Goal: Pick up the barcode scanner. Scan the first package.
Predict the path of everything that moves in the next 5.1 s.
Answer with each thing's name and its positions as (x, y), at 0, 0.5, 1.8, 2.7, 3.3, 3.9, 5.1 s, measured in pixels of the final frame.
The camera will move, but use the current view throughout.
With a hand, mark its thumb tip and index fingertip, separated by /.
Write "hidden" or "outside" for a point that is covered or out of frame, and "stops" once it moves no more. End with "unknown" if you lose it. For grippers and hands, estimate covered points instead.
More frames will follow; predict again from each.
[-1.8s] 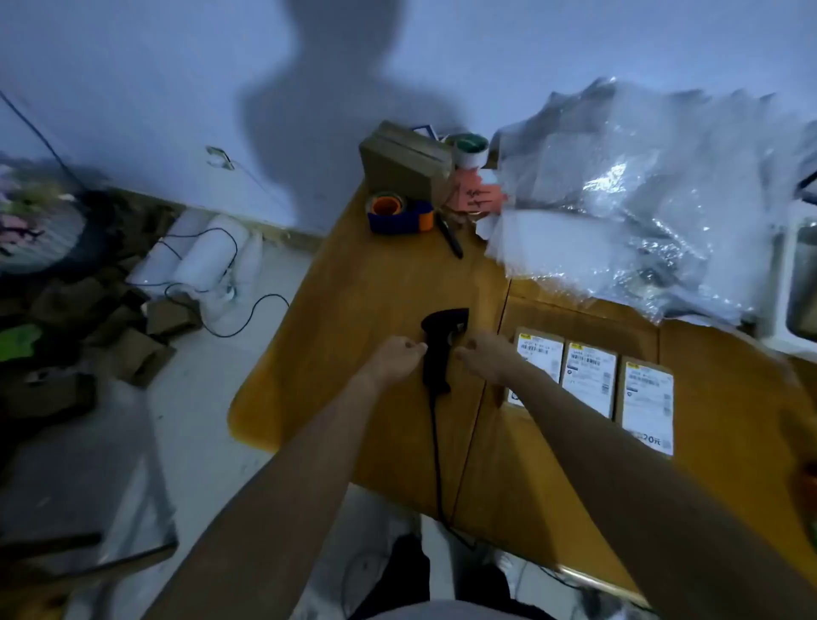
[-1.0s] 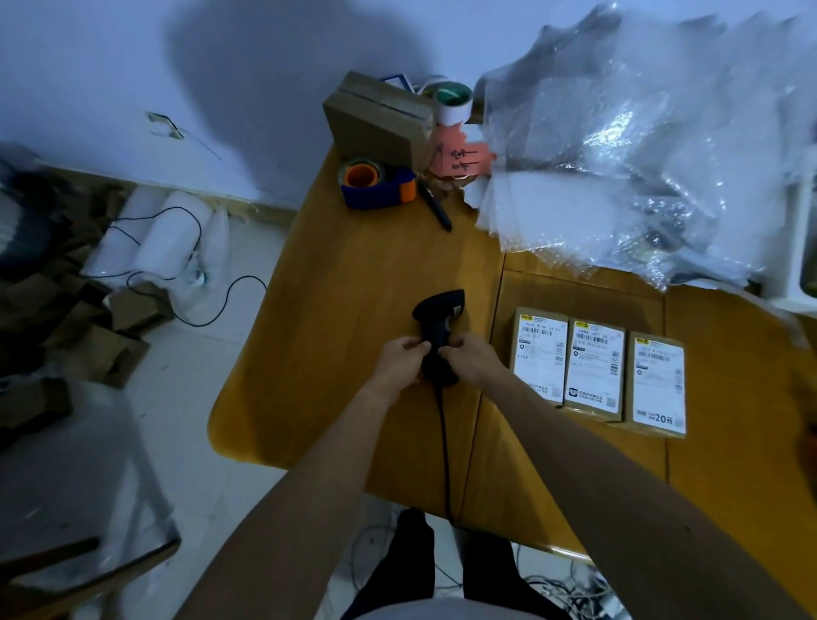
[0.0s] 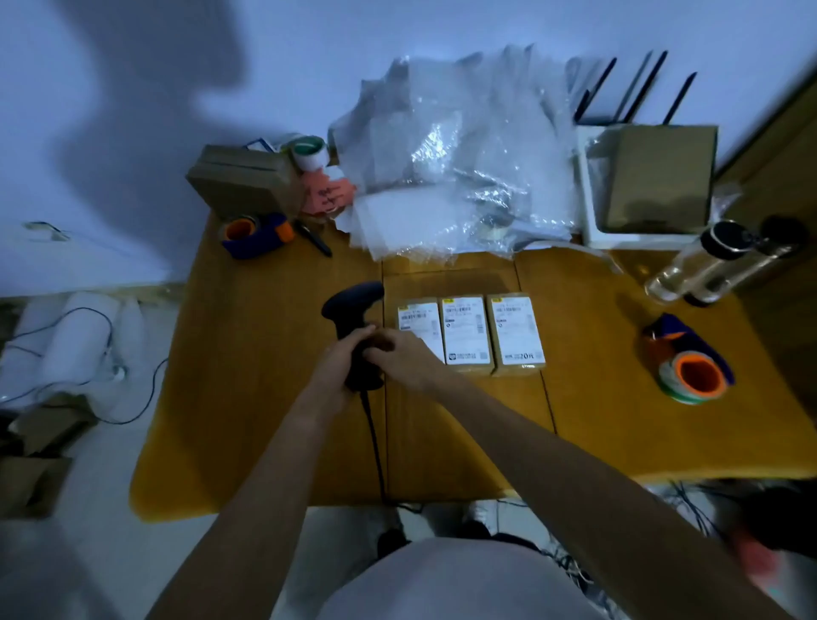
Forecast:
black corded barcode scanner: (352, 320) (357, 338) (363, 340) (328, 367) (324, 352) (356, 279) (387, 313)
small cardboard package with white label: (420, 329) (420, 329) (420, 329) (373, 354) (378, 343) (430, 266) (475, 295)
left hand: (373, 327)/(385, 327) (383, 351)/(385, 351) (383, 351)/(378, 350) (350, 375)/(350, 375) (349, 363)/(353, 369) (384, 289)/(385, 294) (416, 325)/(411, 342)
right hand: (367, 348)/(364, 346) (401, 349)/(402, 353) (432, 346)/(433, 357) (392, 370)/(399, 367) (386, 380)/(404, 355) (416, 293)/(433, 285) (458, 322)/(478, 298)

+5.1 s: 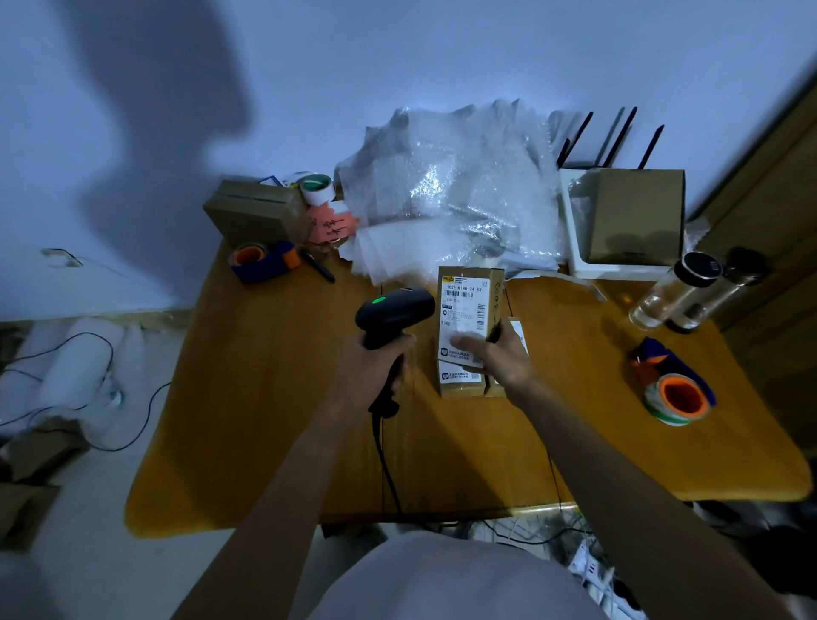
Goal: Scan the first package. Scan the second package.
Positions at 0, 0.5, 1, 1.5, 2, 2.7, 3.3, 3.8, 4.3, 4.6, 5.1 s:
black corded barcode scanner: (387, 329) (385, 337) (385, 341) (386, 340) (363, 337) (338, 351) (324, 366) (323, 364) (331, 359) (334, 359) (348, 353)
small cardboard package with white label: (468, 317) (465, 322) (466, 326) (467, 327) (460, 326) (412, 345) (396, 358) (400, 357) (409, 365) stops
left hand: (414, 339)/(409, 356) (412, 352)/(405, 364) (411, 357)/(400, 377) (412, 353)/(404, 371) (393, 347)/(386, 359) (368, 356)/(363, 365) (354, 370)/(349, 385) (353, 371)/(346, 387) (360, 366)/(354, 381) (364, 366)/(357, 379) (377, 360)/(369, 374)
right hand: (453, 341)/(471, 320) (449, 345)/(468, 326) (450, 349)/(470, 331) (451, 348)/(471, 330) (445, 346)/(465, 339) (411, 358)/(427, 356) (391, 365)/(409, 376) (393, 367)/(393, 380) (409, 365)/(401, 395) (410, 360)/(409, 390) (424, 373)/(424, 397)

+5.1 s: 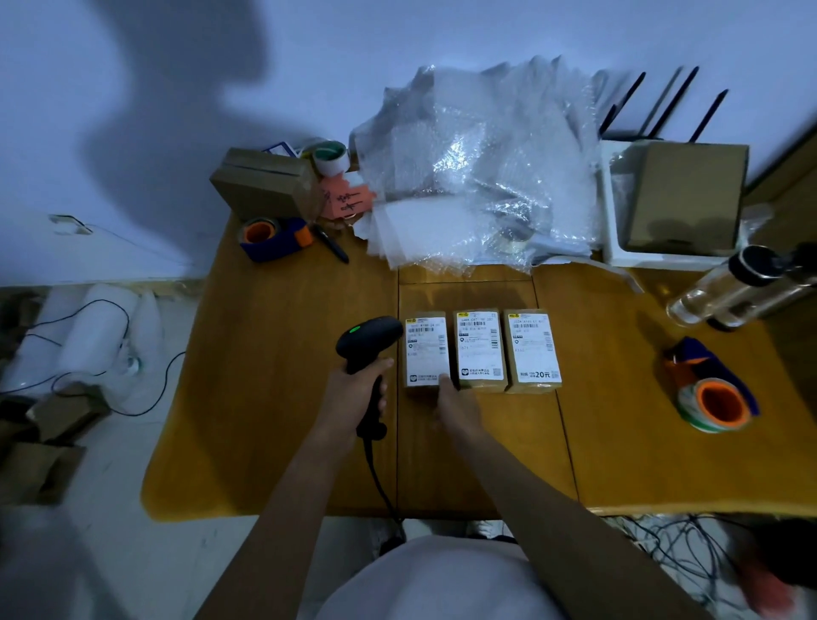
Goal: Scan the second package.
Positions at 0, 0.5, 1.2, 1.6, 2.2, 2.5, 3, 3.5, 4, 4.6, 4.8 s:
black corded barcode scanner: (364, 353) (386, 354) (376, 363) (373, 366) (371, 370) (378, 361) (404, 342) (420, 337) (417, 343) (412, 340) (406, 340)
small cardboard package with white label: (479, 348) (479, 344) (472, 342) (466, 341) (463, 343) (470, 339) (505, 313) (515, 302) (514, 306) (507, 308) (507, 309)
left hand: (395, 361)/(386, 376) (413, 366)/(407, 378) (407, 373)/(401, 383) (404, 377)/(397, 390) (400, 382)/(395, 390) (407, 373)/(400, 384) (438, 358)/(428, 369) (456, 355)/(447, 368) (452, 357)/(443, 376) (446, 354)/(438, 370) (441, 353)/(433, 366)
right hand: (442, 368)/(441, 391) (466, 366)/(509, 342) (454, 365)/(500, 344) (447, 370)/(495, 339) (447, 363)/(495, 352) (462, 359)/(487, 354) (491, 338)/(516, 321) (500, 326)/(526, 299) (496, 327)/(523, 301) (492, 328)/(515, 306) (495, 328)/(509, 313)

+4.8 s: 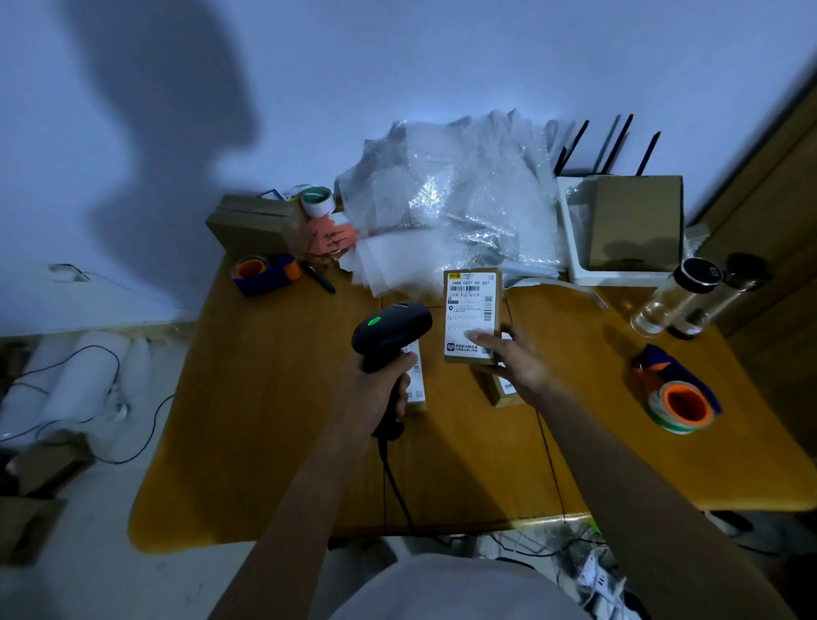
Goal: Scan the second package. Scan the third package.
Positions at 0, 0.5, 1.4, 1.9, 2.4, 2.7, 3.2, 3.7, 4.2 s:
black corded barcode scanner: (383, 346) (367, 362) (354, 377) (357, 380) (360, 378) (363, 374) (390, 361) (405, 361) (405, 360)
small cardboard package with white label: (471, 314) (449, 348) (443, 361) (442, 365) (442, 364) (440, 363) (446, 370) stops
small cardboard package with white label marked 20: (503, 385) (503, 385) (503, 385) (503, 385) (503, 385) (503, 385) (503, 385) (514, 359) (516, 357)
left hand: (415, 357)/(408, 368) (398, 372)/(392, 385) (384, 387)/(377, 404) (387, 389)/(380, 406) (387, 388)/(384, 398) (392, 384)/(387, 396) (419, 377)/(408, 392) (432, 376)/(423, 389) (432, 376)/(424, 387)
right hand: (467, 338)/(481, 326) (453, 374)/(456, 373) (448, 381)/(448, 382) (449, 386)/(465, 388) (451, 385)/(464, 384) (451, 385)/(467, 377) (479, 369)/(488, 362) (514, 371)/(532, 354) (505, 385)/(542, 366)

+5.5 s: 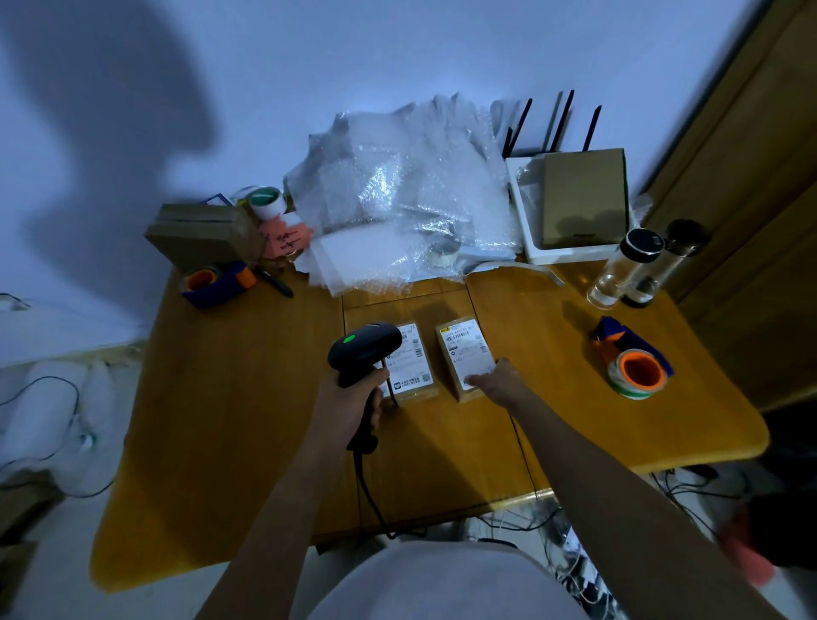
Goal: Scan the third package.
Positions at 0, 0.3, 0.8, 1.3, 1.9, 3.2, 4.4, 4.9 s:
black corded barcode scanner: (359, 363) (353, 365) (339, 364) (350, 369) (343, 369) (339, 369) stops
small cardboard package with white label marked 20: (466, 357) (470, 362) (471, 340) (436, 308) (422, 314) (433, 315) (473, 352) (460, 353)
left hand: (388, 374)/(381, 385) (384, 377)/(375, 392) (372, 373)/(364, 391) (384, 375)/(375, 407) (375, 376)/(365, 403) (373, 375)/(364, 397) (371, 376)/(364, 394) (368, 381)/(363, 394)
right hand: (466, 383)/(495, 369) (464, 387)/(495, 375) (458, 369)/(469, 365) (423, 344)/(441, 322) (410, 349)/(428, 325) (422, 346)/(438, 330) (475, 367)/(494, 367) (461, 368)/(478, 366)

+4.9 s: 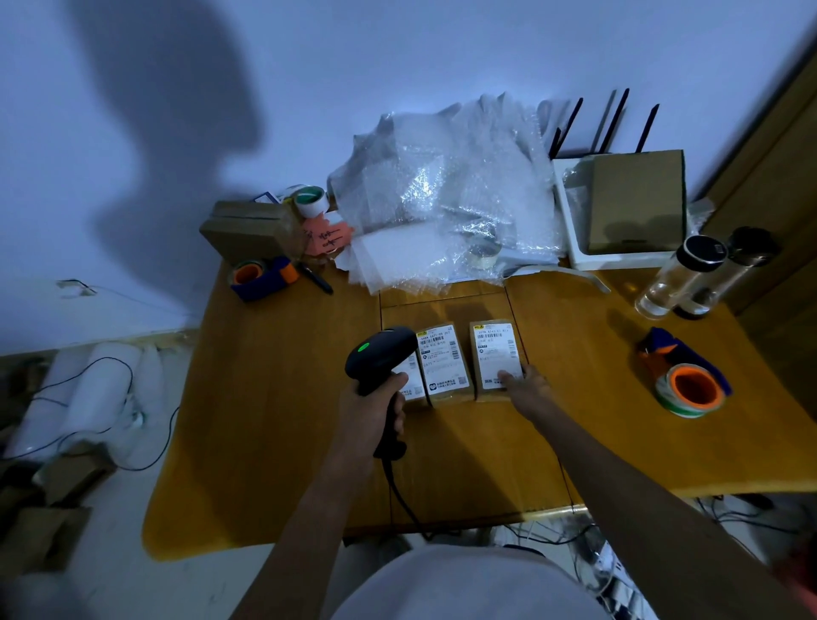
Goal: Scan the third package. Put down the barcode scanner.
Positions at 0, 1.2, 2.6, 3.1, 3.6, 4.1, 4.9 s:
black corded barcode scanner: (375, 367) (350, 372) (314, 359) (323, 365) stops
left hand: (408, 380)/(402, 392) (385, 380)/(380, 392) (318, 358)/(323, 367) (320, 387)/(316, 373) (321, 377)/(321, 373) (323, 381)/(319, 376) (321, 368)/(322, 365)
right hand: (498, 373)/(515, 371) (497, 364)/(519, 358) (319, 398)/(330, 384) (321, 395)/(335, 383) (328, 398)/(339, 385) (328, 400)/(335, 397) (348, 381)/(356, 366)

